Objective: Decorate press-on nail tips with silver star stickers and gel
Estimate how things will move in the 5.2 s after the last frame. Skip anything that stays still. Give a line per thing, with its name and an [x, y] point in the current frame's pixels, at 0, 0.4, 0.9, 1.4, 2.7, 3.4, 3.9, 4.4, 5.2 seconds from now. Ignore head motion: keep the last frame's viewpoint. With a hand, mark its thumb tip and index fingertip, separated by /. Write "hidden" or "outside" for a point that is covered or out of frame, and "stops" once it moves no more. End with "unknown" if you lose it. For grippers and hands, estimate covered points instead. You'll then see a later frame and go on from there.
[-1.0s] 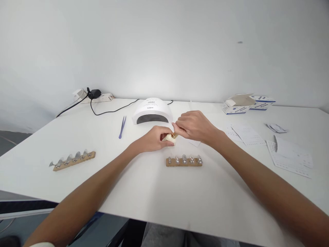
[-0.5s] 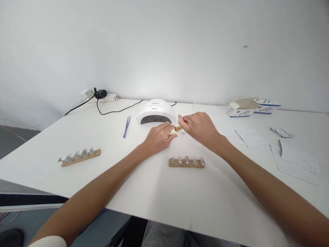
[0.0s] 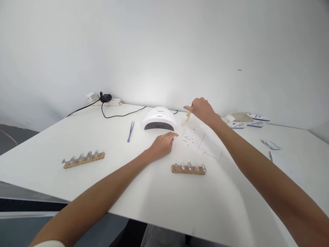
wooden nail tip holder: [189, 169] [189, 169] [189, 169] [188, 166] [158, 129] [158, 129] hidden hidden hidden
left hand: [172, 138]/[179, 136] [172, 140]/[179, 139] [171, 159]/[177, 151] [177, 167]/[174, 163] [160, 137]/[160, 136] [164, 133]/[160, 130] [167, 115]/[164, 110] [172, 114]/[167, 110] [55, 171]/[55, 160]
right hand: [186, 107]/[193, 110] [182, 109]/[188, 109] [184, 111]/[188, 111] [223, 133]/[223, 128] [221, 143]/[216, 142] [217, 145]/[212, 145] stops

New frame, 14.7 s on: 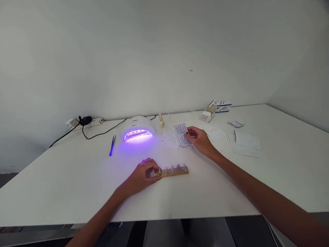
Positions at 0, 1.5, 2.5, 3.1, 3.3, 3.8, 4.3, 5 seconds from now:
wooden nail tip holder: [172, 172] [173, 180] stops
white alcohol pad packet: [180, 129] [168, 149] [172, 139] [174, 144] [175, 149] [172, 145] [173, 146] [172, 150]
white alcohol pad packet: [184, 140] [179, 149] [178, 147] hidden hidden hidden hidden hidden
left hand: [161, 177]/[159, 174] [174, 149]/[169, 152] [175, 144]/[173, 138] [168, 144]/[174, 142] [174, 144]/[175, 139] [174, 145]/[174, 143] [173, 143]/[173, 145] [174, 146]/[175, 148]
right hand: [184, 134]/[182, 131] [175, 150]/[177, 151] [178, 142]/[179, 143] [179, 140]/[177, 139] [179, 141]/[177, 140] [175, 146]/[175, 141] [176, 144]/[175, 144] [176, 146]/[179, 149]

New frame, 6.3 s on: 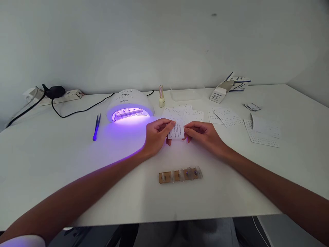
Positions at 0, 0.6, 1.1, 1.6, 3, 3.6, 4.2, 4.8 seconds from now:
white alcohol pad packet: [176, 131] [181, 132] [171, 128] [175, 138] [174, 142] [174, 138] [176, 142] [173, 141]
white alcohol pad packet: hidden hidden [184, 135] [188, 139] [189, 145] [189, 140] [191, 143] [188, 143]
left hand: [176, 122]/[175, 128] [189, 143]/[189, 123] [178, 127]/[179, 122] [182, 131]/[183, 136] [182, 133]/[180, 138] [181, 128]/[179, 135] [184, 136]/[182, 140] [182, 135]/[180, 140]
right hand: [185, 130]/[183, 131] [188, 129]/[187, 131] [187, 128]/[185, 129] [185, 134]/[184, 135] [182, 135]/[185, 142] [183, 132]/[182, 136] [184, 141]/[186, 142] [182, 138]/[184, 140]

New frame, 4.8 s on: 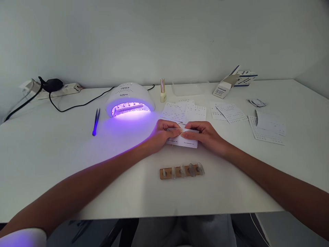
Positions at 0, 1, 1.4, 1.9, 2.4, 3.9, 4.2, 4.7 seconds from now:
white alcohol pad packet: [175, 137] [173, 120] [172, 119] [165, 115] [183, 131] [177, 126] [177, 126] [178, 124]
white alcohol pad packet: [190, 139] [189, 122] [188, 122] [203, 112] [192, 123] [242, 80] [245, 78] hidden
left hand: [183, 131]/[181, 136] [171, 115]/[169, 123] [171, 114]/[168, 123] [164, 110]/[160, 119] [184, 124]/[183, 131] [181, 123]/[181, 121] [181, 123]/[181, 121] [182, 122]/[177, 118]
right hand: [184, 134]/[186, 136] [192, 117]/[198, 124] [193, 118]/[198, 125] [205, 110]/[214, 116] [193, 117]/[188, 124] [250, 75]/[247, 77] [239, 77]/[238, 78] [212, 92]/[206, 93]

